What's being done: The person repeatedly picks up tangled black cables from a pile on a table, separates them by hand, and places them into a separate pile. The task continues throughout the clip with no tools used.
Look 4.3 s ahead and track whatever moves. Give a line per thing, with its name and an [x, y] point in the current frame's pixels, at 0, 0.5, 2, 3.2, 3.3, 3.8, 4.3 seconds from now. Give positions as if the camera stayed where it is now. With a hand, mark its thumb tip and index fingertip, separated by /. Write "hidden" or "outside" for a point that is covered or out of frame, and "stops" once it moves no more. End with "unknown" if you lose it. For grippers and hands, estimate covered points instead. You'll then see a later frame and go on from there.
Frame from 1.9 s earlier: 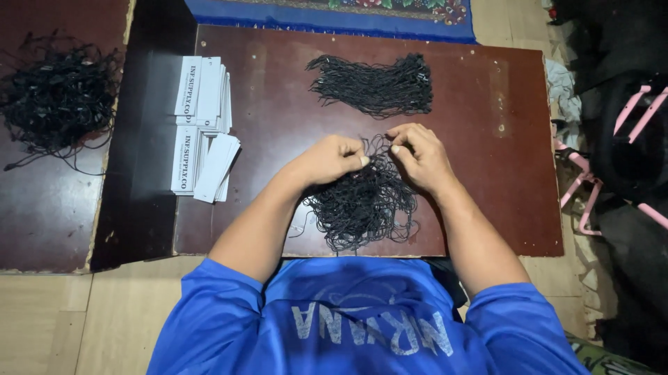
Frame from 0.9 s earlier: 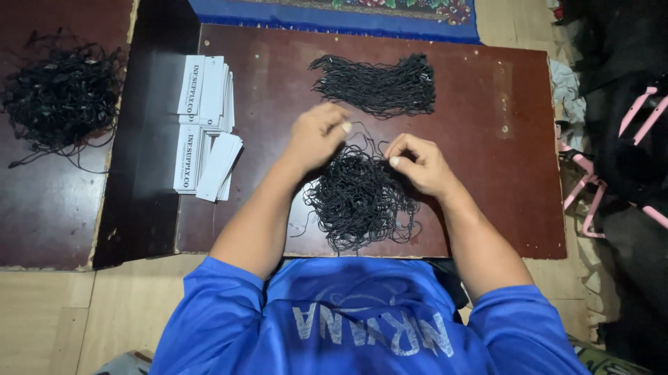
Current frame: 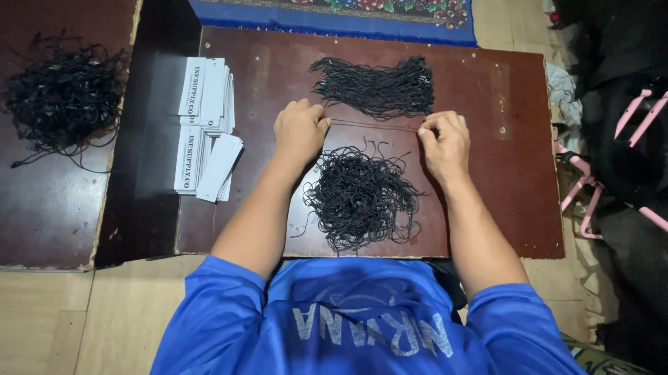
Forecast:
left hand: [328, 121]/[321, 121] [314, 119]/[311, 115] [325, 124]/[325, 111] [346, 122]/[349, 114] [352, 128]/[355, 119] [363, 124]/[361, 115] [334, 94]/[336, 84]
right hand: [422, 129]/[425, 130] [435, 127]/[431, 123] [420, 134]/[420, 121] [422, 128]/[421, 117] [404, 136]/[404, 124] [378, 139]/[376, 116] [376, 102]/[372, 94]

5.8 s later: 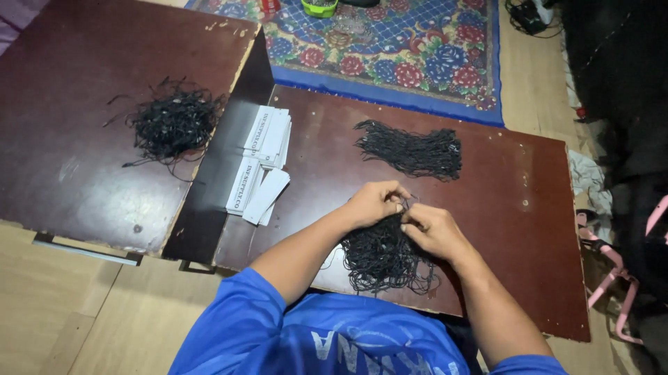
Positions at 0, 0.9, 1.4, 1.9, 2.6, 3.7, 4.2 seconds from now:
left hand: [400, 208]/[409, 197] [396, 208]/[400, 205] [394, 213]/[394, 210] [383, 197]/[397, 195] [418, 218]/[419, 182] [415, 224]/[420, 223] [412, 212]/[397, 208]
right hand: [404, 227]/[404, 223] [409, 226]/[410, 212] [414, 220]/[412, 215] [421, 220]/[420, 217] [420, 211]/[414, 205] [433, 206]/[430, 195] [435, 215]/[427, 208]

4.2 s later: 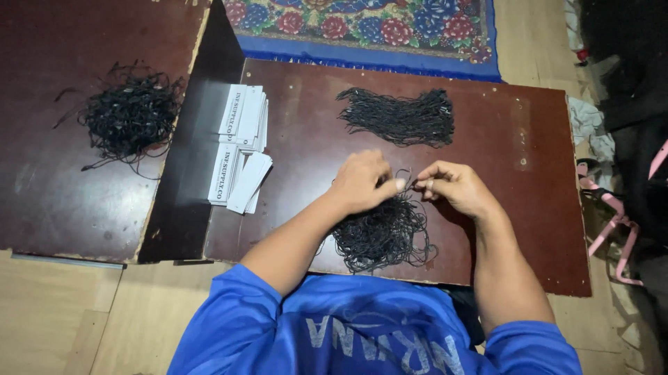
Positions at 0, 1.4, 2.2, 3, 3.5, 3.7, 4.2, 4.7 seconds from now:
thin black cord: [409, 183] [411, 168] [393, 151] [395, 149] [397, 145] [397, 146] [398, 144] hidden
left hand: [402, 185]/[386, 183] [390, 171]/[392, 174] [348, 146]/[344, 144] [347, 153]/[345, 146] [367, 153]/[363, 153] [387, 171]/[388, 161] [391, 169]/[396, 157] [397, 175]/[399, 153]
right hand: [427, 185]/[418, 179] [440, 168]/[436, 164] [440, 159]/[437, 153] [445, 164]/[439, 157] [440, 164]/[435, 155] [422, 170]/[414, 163] [421, 168]/[414, 157] [432, 159]/[425, 146]

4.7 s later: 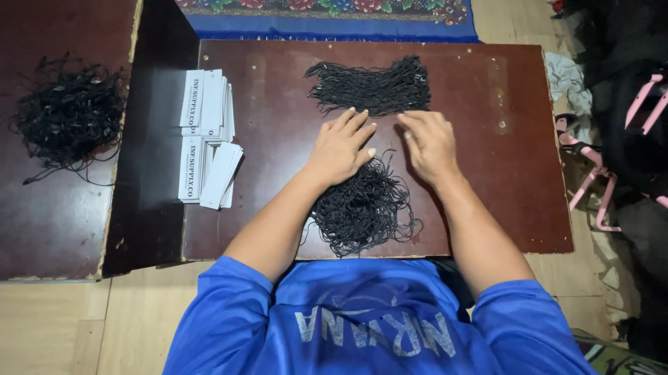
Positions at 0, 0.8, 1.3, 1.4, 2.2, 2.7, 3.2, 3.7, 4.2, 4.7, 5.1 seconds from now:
thin black cord: hidden hidden [361, 155] [370, 155] [371, 161] [378, 161] [384, 155] [383, 125] [369, 129] [373, 126] [375, 127]
left hand: [373, 151]/[373, 128] [347, 177]/[344, 167] [355, 152]/[358, 143] [360, 155]/[363, 148] [370, 170]/[367, 171] [369, 173]/[367, 172] [385, 177]/[385, 172] [351, 137]/[354, 146] [326, 129]/[320, 127] [327, 127]/[326, 122] [337, 135]/[334, 138]
right hand: [408, 132]/[399, 118] [400, 142]/[392, 135] [394, 147]/[388, 140] [388, 152]/[383, 144] [373, 166]/[371, 161] [387, 154]/[387, 157] [393, 151]/[395, 154] [430, 124]/[431, 121] [415, 132]/[413, 126] [427, 128]/[419, 121] [425, 134]/[417, 133]

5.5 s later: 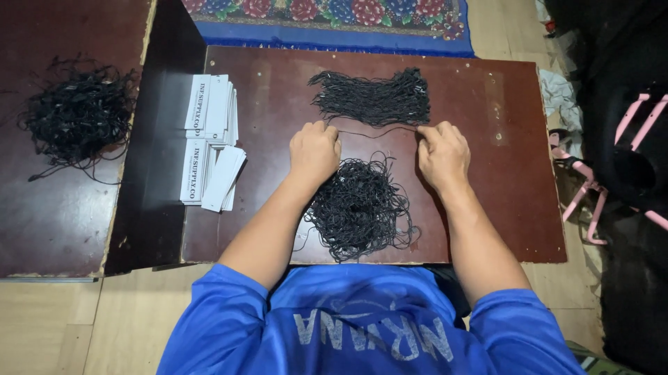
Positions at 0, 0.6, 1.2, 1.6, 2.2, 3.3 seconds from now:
left hand: [336, 142]/[331, 141] [360, 154]/[363, 139] [356, 147]/[361, 136] [364, 157]/[366, 142] [363, 154]/[365, 139] [358, 172]/[356, 168]
right hand: [424, 141]/[421, 133] [385, 153]/[377, 138] [430, 137]/[422, 132] [423, 144]/[418, 135] [378, 151]/[369, 130] [387, 165]/[386, 161]

